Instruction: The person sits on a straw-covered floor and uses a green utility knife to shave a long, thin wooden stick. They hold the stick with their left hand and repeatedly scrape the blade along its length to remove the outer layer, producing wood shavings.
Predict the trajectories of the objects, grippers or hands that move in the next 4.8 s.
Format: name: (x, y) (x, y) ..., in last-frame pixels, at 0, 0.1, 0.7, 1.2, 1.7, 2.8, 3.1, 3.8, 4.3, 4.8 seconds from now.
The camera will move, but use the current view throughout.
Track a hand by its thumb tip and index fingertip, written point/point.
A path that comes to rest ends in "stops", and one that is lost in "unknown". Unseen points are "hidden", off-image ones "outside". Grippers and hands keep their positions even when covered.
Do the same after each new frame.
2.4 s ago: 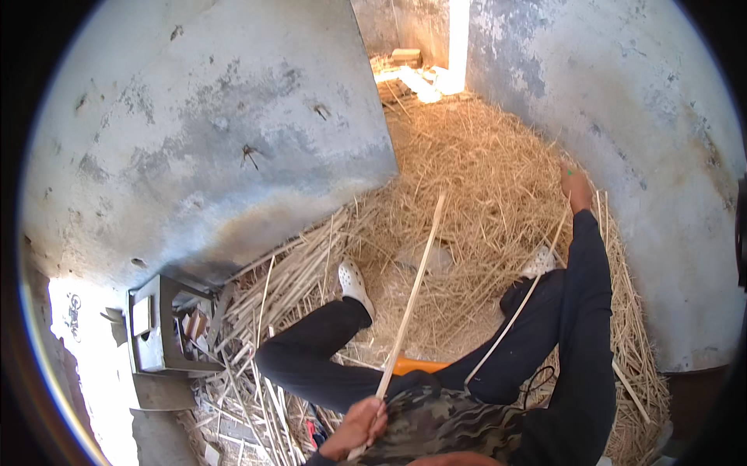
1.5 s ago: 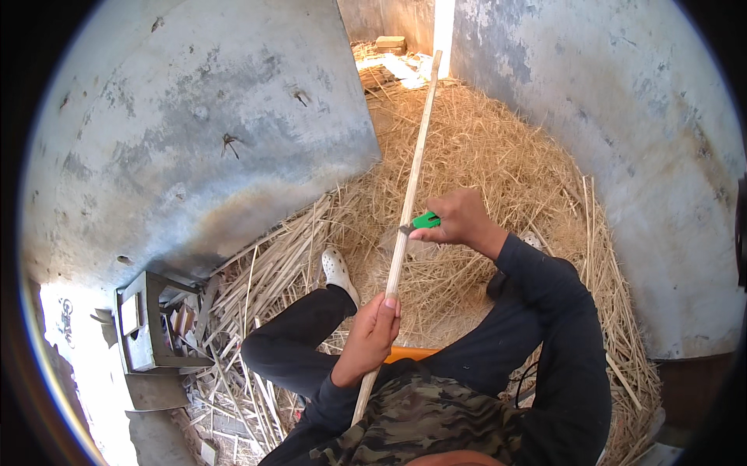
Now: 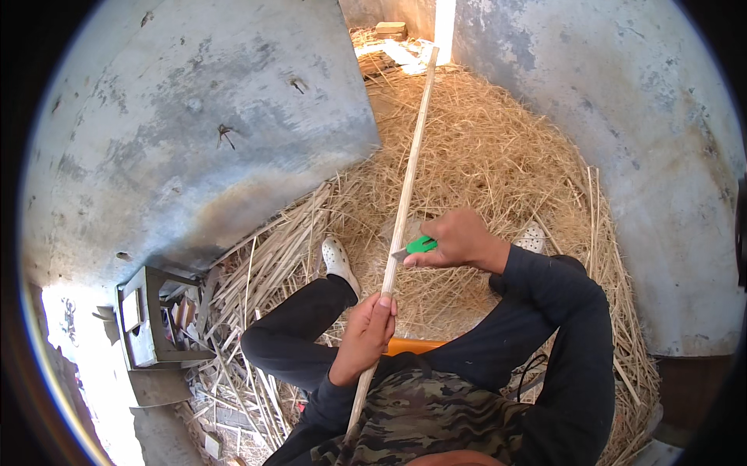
long thin wooden stick: (396, 247) (402, 249) (415, 255) (412, 268) (412, 247) (446, 263) (444, 285) (404, 244) (438, 260) (406, 249)
green utility knife: (424, 245) (438, 189) (458, 155) (528, 136) (450, 180) (509, 127) (562, 143) (438, 195) (494, 139) (442, 197)
left hand: (386, 298)/(395, 315) (393, 302)/(399, 320) (399, 331)/(401, 344) (384, 350)/(391, 369) (391, 297)/(398, 319) (400, 359)/(402, 384) (385, 389)/(392, 406) (397, 298)/(406, 309) (417, 342)/(419, 353) (390, 308)/(401, 326)
right hand: (408, 253)/(441, 234) (417, 210)/(449, 202) (441, 163)/(468, 164) (513, 122)/(525, 150) (425, 204)/(449, 200) (494, 120)/(509, 138) (549, 122)/(555, 137) (416, 213)/(447, 211) (472, 140)/(485, 159) (424, 207)/(450, 203)

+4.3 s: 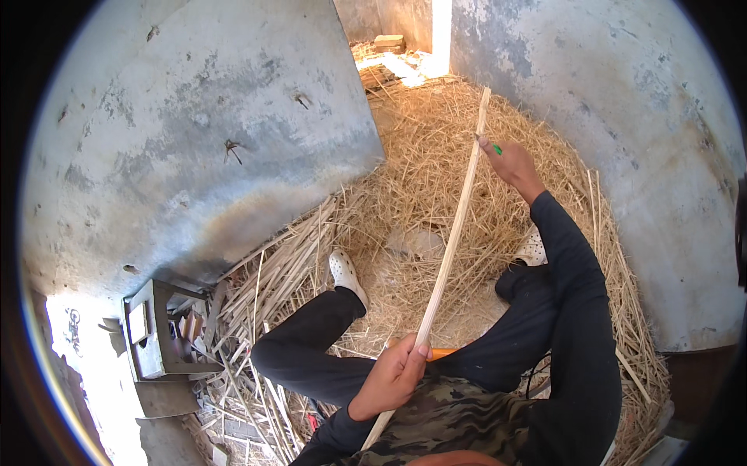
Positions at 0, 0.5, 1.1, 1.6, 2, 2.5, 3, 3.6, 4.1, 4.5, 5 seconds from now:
long thin wooden stick: (446, 268) (414, 258) (447, 269) (406, 255) (407, 249) (414, 254) (438, 263) (406, 263) (409, 250) (407, 246) (411, 252)
green utility knife: (496, 149) (447, 208) (507, 134) (511, 147) (438, 236) (441, 214) (480, 153) (487, 173) (438, 226) (434, 218) (446, 176)
left hand: (427, 347)/(429, 359) (400, 315)/(411, 332) (417, 364)/(421, 381) (394, 337)/(408, 335) (399, 308)/(409, 289) (409, 313)/(417, 292) (425, 341)/(431, 320) (399, 330)/(397, 307) (408, 316)/(402, 288) (406, 320)/(401, 291) (406, 338)/(401, 308)
right hand: (475, 151)/(487, 169) (430, 218)/(455, 213) (490, 128)/(506, 146) (494, 140)/(517, 164) (421, 261)/(450, 243) (425, 230)/(457, 216) (464, 155)/(490, 166) (464, 173)/(485, 186) (421, 247)/(453, 227) (418, 241)/(452, 215) (428, 190)/(463, 181)

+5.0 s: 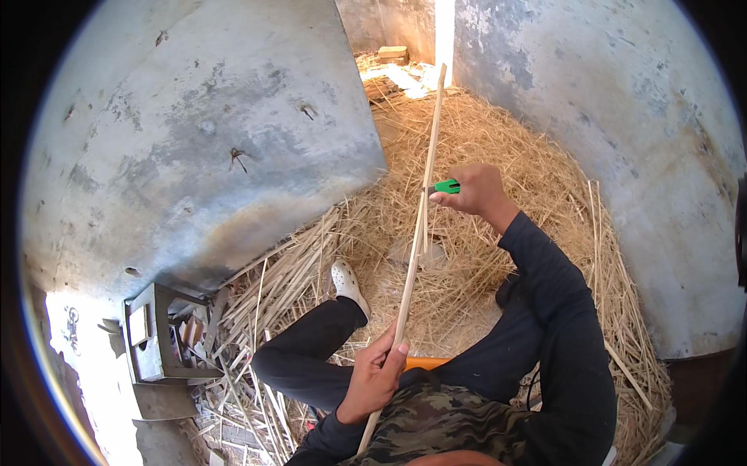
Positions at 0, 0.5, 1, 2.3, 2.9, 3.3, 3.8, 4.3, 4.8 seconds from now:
long thin wooden stick: (413, 261) (443, 276) (406, 265) (427, 274) (460, 288) (422, 270) (444, 269) (437, 270) (413, 276)
green utility knife: (447, 186) (494, 150) (529, 169) (467, 165) (516, 152) (548, 163) (495, 171) (482, 179) (450, 219)
left hand: (407, 346)/(402, 316) (418, 378)/(418, 353) (389, 354)/(390, 333) (413, 350)/(410, 321) (422, 384)/(424, 356) (399, 366)/(408, 347) (411, 370)/(421, 355) (418, 336)/(433, 326) (409, 307)/(421, 299)
right hand: (430, 201)/(463, 192) (477, 146)/(502, 153) (515, 162)/(534, 186) (450, 166)/(479, 180) (504, 151)/(525, 161) (537, 150)/(539, 174) (478, 155)/(484, 171) (459, 171)/(471, 183) (435, 226)/(469, 231)

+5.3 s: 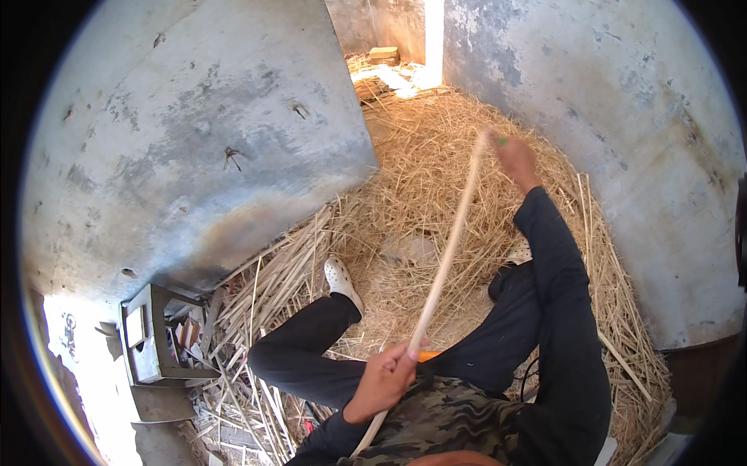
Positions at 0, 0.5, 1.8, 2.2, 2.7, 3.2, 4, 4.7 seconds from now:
long thin wooden stick: (435, 291) (407, 258) (428, 287) (396, 249) (408, 258) (423, 262) (408, 252) (435, 267)
green utility knife: (501, 142) (435, 245) (503, 146) (457, 169) (441, 199) (465, 159) (438, 230) (485, 159)
left hand: (416, 349)/(430, 341) (392, 298)/(411, 298) (405, 357)/(417, 366) (391, 306)/(401, 300) (400, 319)/(409, 312) (412, 334)/(416, 326) (394, 301)/(412, 305) (417, 329)/(427, 337)
right hand: (488, 134)/(505, 158) (422, 255)/(434, 239) (493, 137)/(506, 159) (442, 172)/(468, 182) (425, 208)/(454, 207) (449, 161)/(476, 172) (422, 247)/(455, 232) (469, 160)/(495, 172)

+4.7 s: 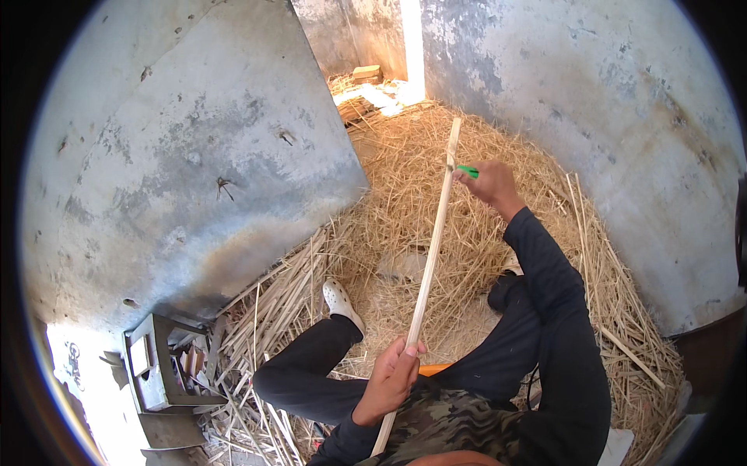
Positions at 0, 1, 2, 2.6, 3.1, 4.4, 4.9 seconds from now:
long thin wooden stick: (426, 283) (402, 275) (404, 294) (453, 327) (422, 270) (392, 264) (393, 270)
green utility knife: (469, 171) (427, 233) (436, 191) (539, 165) (445, 203) (421, 249) (418, 231)
left hand: (413, 345)/(424, 351) (402, 306)/(412, 288) (402, 346)/(392, 320) (420, 400)/(422, 371) (418, 298)/(419, 276) (398, 316)/(397, 298) (401, 322)/(402, 314)
right hand: (454, 174)/(481, 184) (413, 247)/(443, 237) (419, 200)/(444, 206) (518, 154)/(530, 174) (428, 189)/(435, 215) (405, 263)/(434, 256) (400, 259)/(430, 249)

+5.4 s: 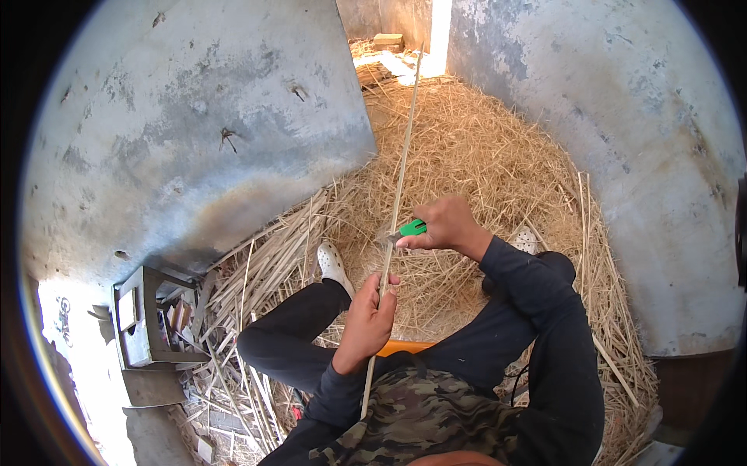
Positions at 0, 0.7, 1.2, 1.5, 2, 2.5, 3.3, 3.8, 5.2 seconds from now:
long thin wooden stick: (391, 239) (432, 275) (399, 256) (395, 239) (386, 251) (392, 251) (400, 254) (404, 254) (460, 275)
green utility knife: (413, 228) (518, 130) (559, 163) (436, 233) (404, 267) (420, 225) (432, 213) (443, 203) (540, 139)
left hand: (394, 293)/(396, 284) (382, 381)/(390, 368) (381, 345)/(393, 335) (393, 288)/(402, 279) (387, 297)/(395, 284) (393, 307)/(397, 290) (398, 318)/(401, 298) (398, 320)/(402, 300) (414, 371)/(423, 355)
right hand: (399, 237)/(432, 224) (501, 126)/(519, 147) (545, 147)/(553, 168) (425, 235)/(441, 231) (392, 276)/(412, 261) (401, 244)/(422, 234) (418, 212)/(443, 220) (421, 215)/(440, 215) (527, 127)/(540, 148)

